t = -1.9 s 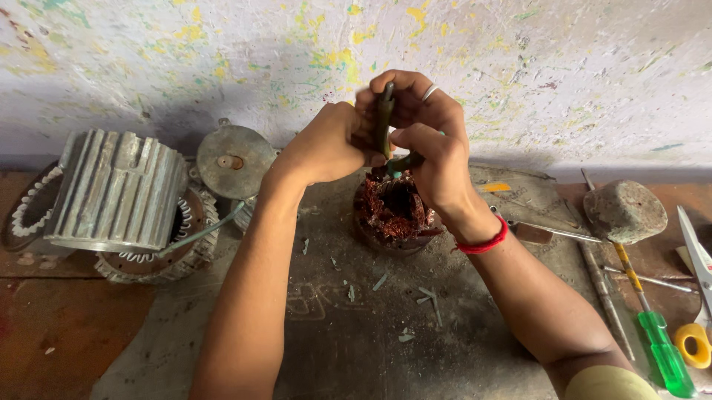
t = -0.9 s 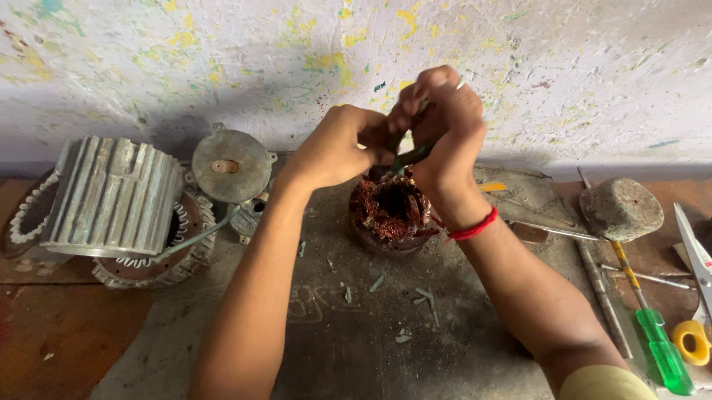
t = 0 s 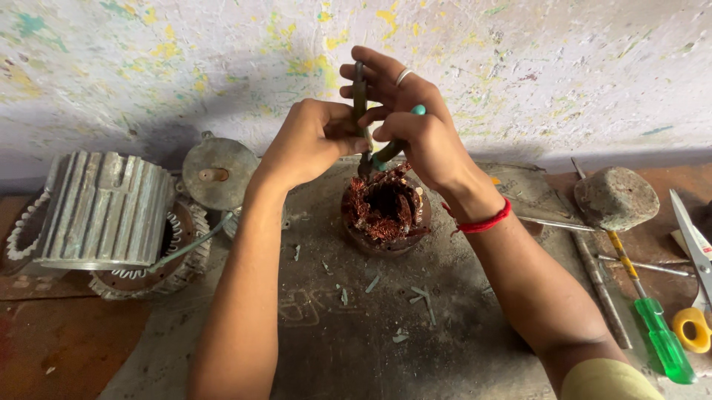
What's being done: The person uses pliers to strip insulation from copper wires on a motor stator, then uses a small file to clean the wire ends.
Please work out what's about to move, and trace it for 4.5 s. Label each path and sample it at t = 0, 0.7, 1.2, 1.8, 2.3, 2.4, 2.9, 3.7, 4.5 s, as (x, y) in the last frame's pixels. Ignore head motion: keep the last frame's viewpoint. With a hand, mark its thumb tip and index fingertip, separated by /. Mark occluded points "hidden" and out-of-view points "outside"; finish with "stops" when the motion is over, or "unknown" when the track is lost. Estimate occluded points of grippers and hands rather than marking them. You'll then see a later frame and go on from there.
green-handled cutting pliers: (370, 142) (364, 148) (365, 154) (374, 161) (400, 141) (398, 137) (375, 140) (358, 145) (367, 148)
left hand: (364, 145)/(366, 132) (359, 151)/(363, 137) (360, 155)/(358, 149) (360, 156)/(363, 156) (385, 143)/(391, 136) (377, 142)/(384, 138) (362, 160)/(370, 149) (362, 157)/(360, 149) (362, 154)/(360, 155)
right hand: (389, 134)/(355, 52) (376, 144)/(341, 71) (365, 136)/(334, 93) (370, 131)/(367, 138) (437, 70)/(433, 86) (433, 74)/(425, 80) (394, 124)/(360, 57) (378, 157)/(336, 72) (378, 151)/(355, 111)

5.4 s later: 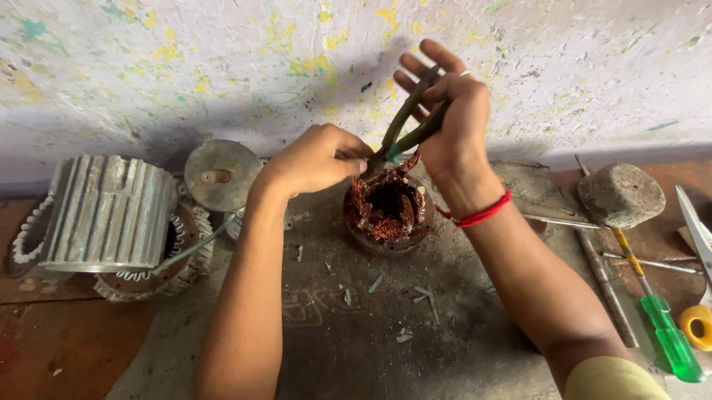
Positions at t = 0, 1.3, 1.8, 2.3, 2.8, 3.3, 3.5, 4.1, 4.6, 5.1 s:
green-handled cutting pliers: (402, 131) (385, 134) (360, 145) (357, 146) (350, 146) (358, 149) stops
left hand: (365, 169)/(372, 158) (366, 156)/(374, 139) (361, 153)/(362, 147) (360, 150)/(360, 146) (351, 155)/(355, 153) (354, 158)/(354, 159) (355, 160)/(356, 156) (360, 161)/(353, 140) (359, 160)/(352, 146) (361, 159)/(360, 129)
right hand: (436, 87)/(424, 39) (420, 103)/(394, 43) (382, 138)/(344, 56) (379, 147)/(334, 52) (366, 166)/(319, 68) (378, 154)/(335, 74) (378, 158)/(330, 80) (371, 159)/(325, 85) (379, 162)/(324, 76) (385, 156)/(329, 81)

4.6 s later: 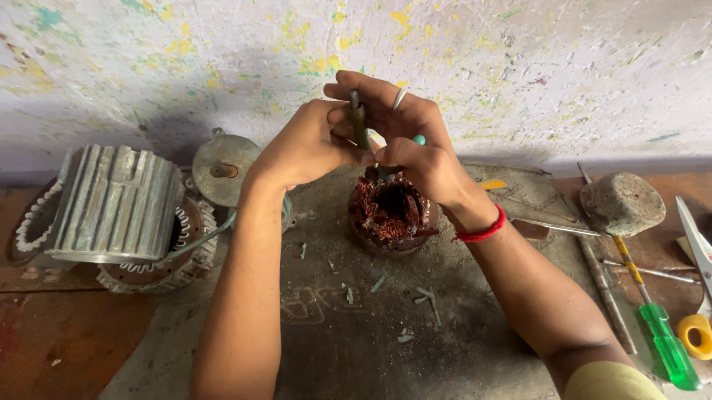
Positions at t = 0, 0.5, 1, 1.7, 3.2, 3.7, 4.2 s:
green-handled cutting pliers: (367, 147) (370, 149) (368, 149) (385, 157) (375, 144) (374, 147) (391, 155)
left hand: (368, 160)/(362, 146) (370, 159)/(370, 130) (363, 159)/(361, 143) (371, 154)/(384, 145) (373, 151)/(373, 137) (362, 158)/(366, 149) (376, 160)/(383, 149)
right hand: (391, 162)/(341, 76) (397, 156)/(344, 81) (383, 155)/(342, 87) (396, 157)/(374, 130) (398, 146)/(353, 64) (391, 148)/(348, 91) (401, 151)/(385, 141)

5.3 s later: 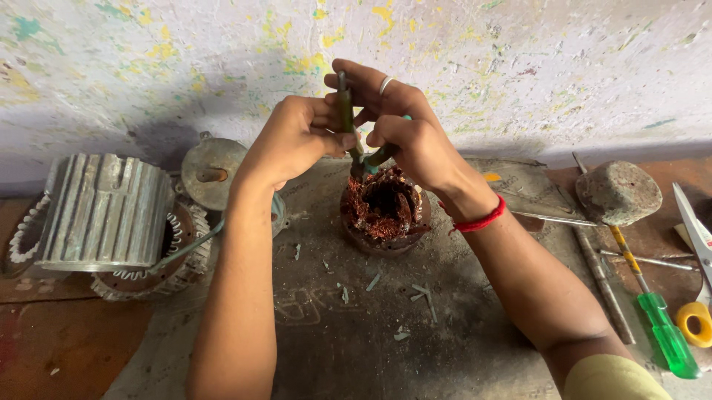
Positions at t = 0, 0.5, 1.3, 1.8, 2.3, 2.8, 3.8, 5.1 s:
green-handled cutting pliers: (357, 140) (353, 147) (351, 147) (363, 156) (374, 163) (365, 146) (358, 135) (328, 132)
left hand: (351, 144)/(359, 123) (348, 146)/(351, 131) (347, 149)/(351, 137) (356, 158)/(353, 150) (358, 163)/(364, 150) (361, 179)/(353, 172) (361, 152)/(353, 146) (334, 93)/(349, 71)
right hand: (380, 142)/(334, 63) (379, 158)/(327, 72) (376, 157)/(321, 88) (373, 155)/(349, 132) (372, 106)/(367, 136) (364, 141)/(335, 109) (376, 139)/(336, 66) (395, 73)/(379, 62)

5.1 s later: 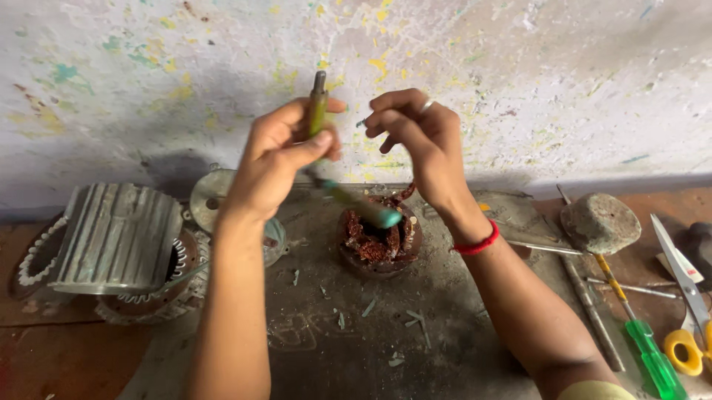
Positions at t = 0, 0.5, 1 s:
green-handled cutting pliers: (328, 167) (300, 257) (291, 270)
left hand: (335, 133)/(348, 115) (297, 256)/(317, 245) (353, 239)/(343, 207)
right hand: (388, 117)/(374, 107) (373, 207)/(354, 200) (383, 201)/(376, 199)

